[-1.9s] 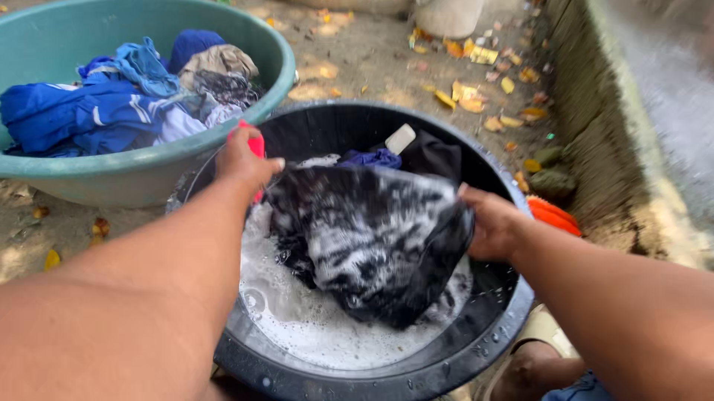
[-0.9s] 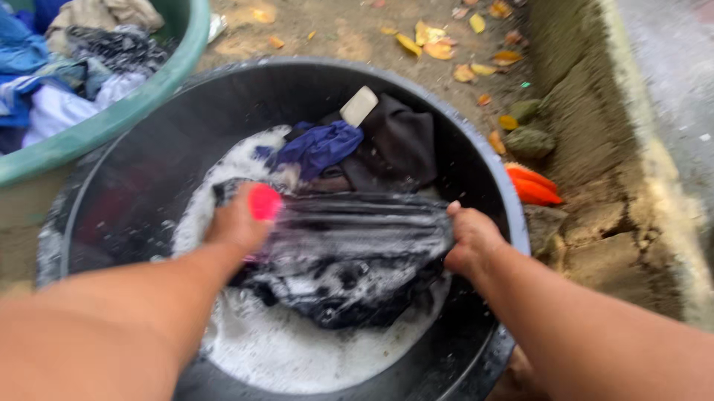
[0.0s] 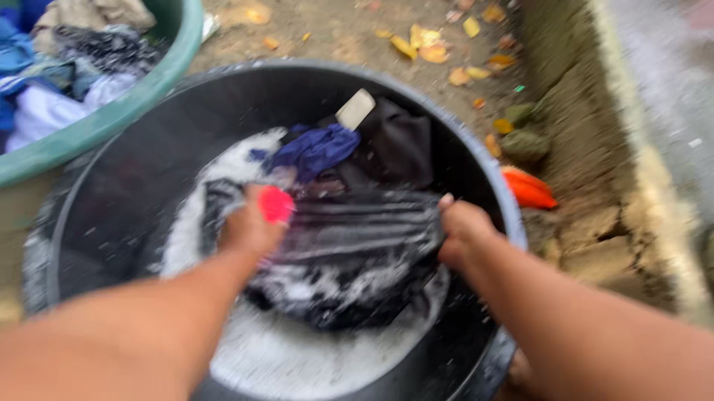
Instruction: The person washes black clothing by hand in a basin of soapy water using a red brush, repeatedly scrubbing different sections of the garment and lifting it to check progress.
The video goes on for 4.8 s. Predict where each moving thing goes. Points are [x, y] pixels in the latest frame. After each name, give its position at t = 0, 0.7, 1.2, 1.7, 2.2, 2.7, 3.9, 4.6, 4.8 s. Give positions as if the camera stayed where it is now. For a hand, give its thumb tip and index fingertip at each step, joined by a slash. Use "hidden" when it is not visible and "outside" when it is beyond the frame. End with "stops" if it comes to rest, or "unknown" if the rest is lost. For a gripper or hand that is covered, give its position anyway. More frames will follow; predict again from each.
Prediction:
red scrub brush: [273, 213] [394, 206] [198, 223] [238, 229] [141, 131] [419, 215] [298, 190] [358, 221] [241, 217]
wet black garment: [340, 254] [312, 246] [333, 263] [360, 225] [346, 204] [317, 236] [351, 230] [338, 248] [347, 239]
left hand: [294, 220]/[278, 192] [369, 224]/[352, 194] [230, 254]/[232, 225] [249, 260]/[243, 244] [161, 132]/[143, 114] [405, 223]/[395, 187] [320, 199]/[298, 176] [366, 235]/[355, 201] [279, 206]/[258, 185]
right hand: [436, 196]/[420, 205] [444, 196]/[428, 207] [425, 227]/[414, 249] [489, 121]/[445, 141] [573, 102]/[470, 119] [442, 210]/[422, 218] [452, 200]/[430, 210] [443, 201]/[416, 212] [448, 202]/[423, 215]

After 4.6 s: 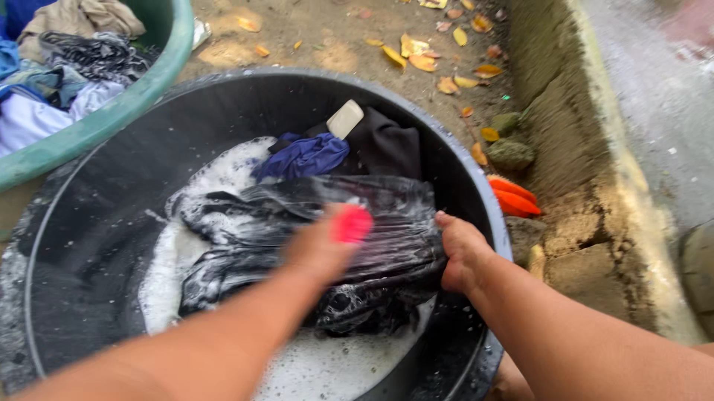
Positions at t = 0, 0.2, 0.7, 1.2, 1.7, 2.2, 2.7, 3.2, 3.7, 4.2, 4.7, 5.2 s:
red scrub brush: [349, 227] [232, 221] [266, 201] [175, 216] [155, 229] outside [414, 237] [382, 230] [324, 225] [289, 215] [265, 212] [249, 225]
wet black garment: [329, 254] [338, 244] [340, 242] [326, 250] [338, 245] [329, 211] [312, 250] [311, 251] [338, 250] [349, 248] [348, 241] [348, 248]
left hand: [358, 241]/[347, 207] [271, 211]/[251, 190] [287, 208]/[270, 188] [201, 235]/[187, 206] [202, 238]/[183, 234] [96, 72]/[65, 62] [402, 248]/[395, 208] [377, 243]/[371, 198] [341, 244]/[333, 200] [308, 228]/[292, 190] [295, 220]/[288, 191] [263, 235]/[257, 203]
right hand: [434, 208]/[408, 219] [439, 209]/[414, 222] [438, 211]/[418, 222] [436, 203]/[417, 219] [453, 167]/[435, 183] [590, 112]/[495, 135] [444, 224]/[427, 232] [453, 208]/[430, 219] [458, 204]/[434, 217] [469, 196]/[445, 209] [475, 196]/[450, 208] [472, 191]/[451, 206]

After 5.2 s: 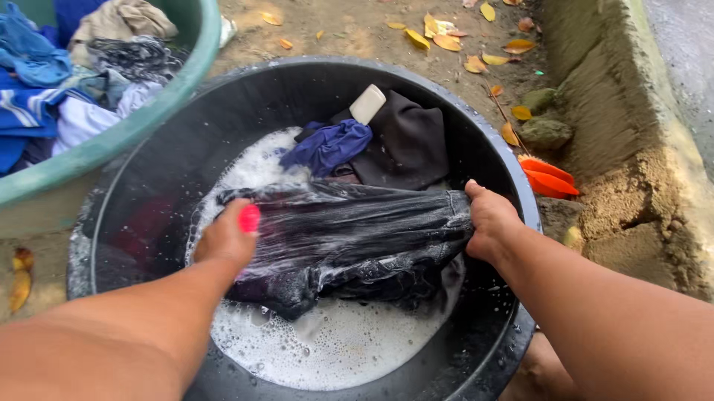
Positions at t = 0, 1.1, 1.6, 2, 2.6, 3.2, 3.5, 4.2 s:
red scrub brush: [248, 223] [137, 158] [178, 134] [314, 220] [210, 221] [351, 192] [222, 225] [171, 217]
wet black garment: [346, 243] [337, 221] [324, 237] [335, 254] [330, 238] [336, 245] [336, 240] [340, 213]
left hand: [261, 232]/[254, 202] [170, 174]/[162, 165] [219, 156]/[183, 108] [326, 231]/[319, 192] [243, 220]/[228, 191] [345, 221]/[329, 182] [238, 226]/[221, 196] [205, 228]/[195, 228]
right hand: [463, 183]/[444, 197] [545, 112]/[521, 131] [420, 204]/[422, 224] [414, 221]/[401, 225] [442, 198]/[429, 203] [435, 203]/[421, 213] [442, 186]/[437, 200] [433, 145]/[404, 152]

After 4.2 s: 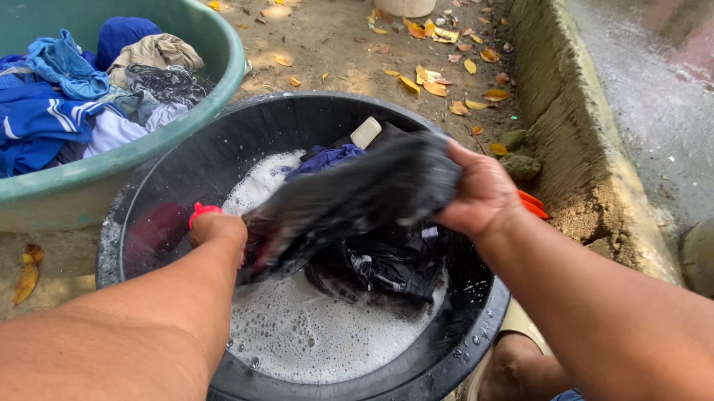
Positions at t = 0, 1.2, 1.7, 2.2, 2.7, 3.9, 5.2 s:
red scrub brush: [206, 214] [272, 149] [313, 224] [295, 216] [273, 216] [219, 239] [280, 193]
wet black garment: [357, 212] [339, 250] [361, 254] [365, 249] [358, 247] [340, 249] [367, 250]
left hand: [236, 225]/[225, 225] [296, 162]/[283, 159] [332, 223]/[322, 195] [310, 219]/[296, 190] [297, 218]/[280, 191] [233, 246]/[209, 230] [316, 230]/[309, 194]
right hand: [440, 148]/[417, 153] [374, 210]/[379, 202] [424, 220]/[420, 224] [428, 215]/[427, 222] [428, 213]/[428, 221] [400, 223]/[404, 212] [400, 213]/[403, 209]

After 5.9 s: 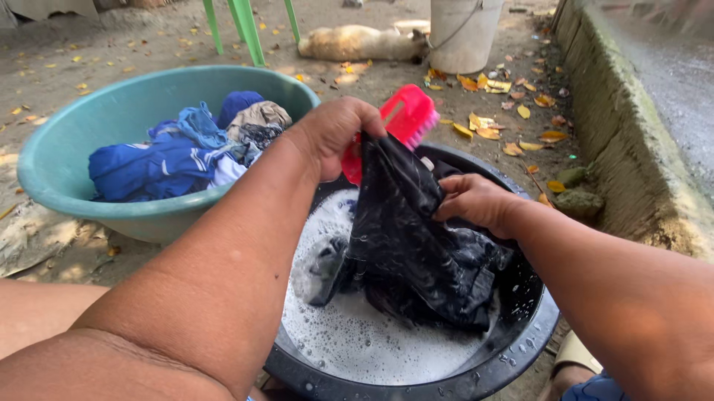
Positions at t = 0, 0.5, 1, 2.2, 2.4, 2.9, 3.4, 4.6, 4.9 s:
red scrub brush: [395, 126] [366, 50] [377, 37] [419, 239] [317, 247] [297, 239] [399, 224] [350, 240] [437, 226]
wet black garment: [407, 245] [384, 232] [387, 216] [396, 273] [401, 267] [397, 263] [411, 279] [407, 272] [399, 270]
left hand: [378, 133]/[379, 132] [329, 60]/[352, 60] [334, 49]/[344, 48] [418, 252]/[412, 221] [341, 245]/[327, 223] [308, 241]/[295, 224] [405, 229]/[390, 207] [362, 234]/[348, 222] [427, 243]/[417, 215]
right hand: [442, 217]/[429, 205] [460, 265]/[444, 258] [422, 237]/[417, 210] [447, 253]/[448, 248] [446, 247]/[448, 246] [437, 227]/[439, 230] [449, 233]/[446, 235] [453, 228]/[454, 238] [447, 226]/[447, 237]

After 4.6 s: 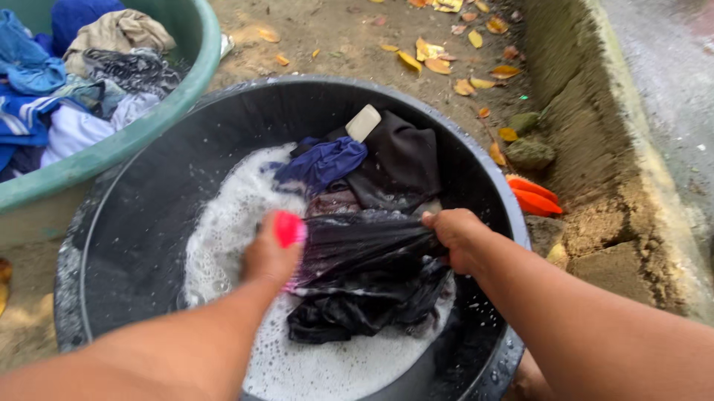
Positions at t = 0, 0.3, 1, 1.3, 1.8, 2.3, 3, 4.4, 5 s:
red scrub brush: [289, 239] [406, 221] [357, 141] outside outside outside [138, 23] [151, 129] [226, 189]
wet black garment: [366, 273] [356, 273] [372, 286] [378, 296] [286, 368] [305, 361] [303, 301] [317, 266] [358, 257]
left hand: [305, 231]/[285, 213] [393, 244]/[380, 205] [358, 171]/[360, 163] [359, 32]/[360, 7] outside [198, 45]/[202, 23] [77, 58]/[119, 44] [170, 126]/[182, 117] [262, 198]/[244, 195]
right hand: [425, 216]/[425, 226] [417, 215]/[416, 227] [400, 237]/[380, 212] [434, 272]/[419, 252] [417, 233]/[403, 196] [354, 268]/[339, 230] [513, 128]/[501, 135] [429, 179]/[442, 181] [436, 167]/[439, 163]

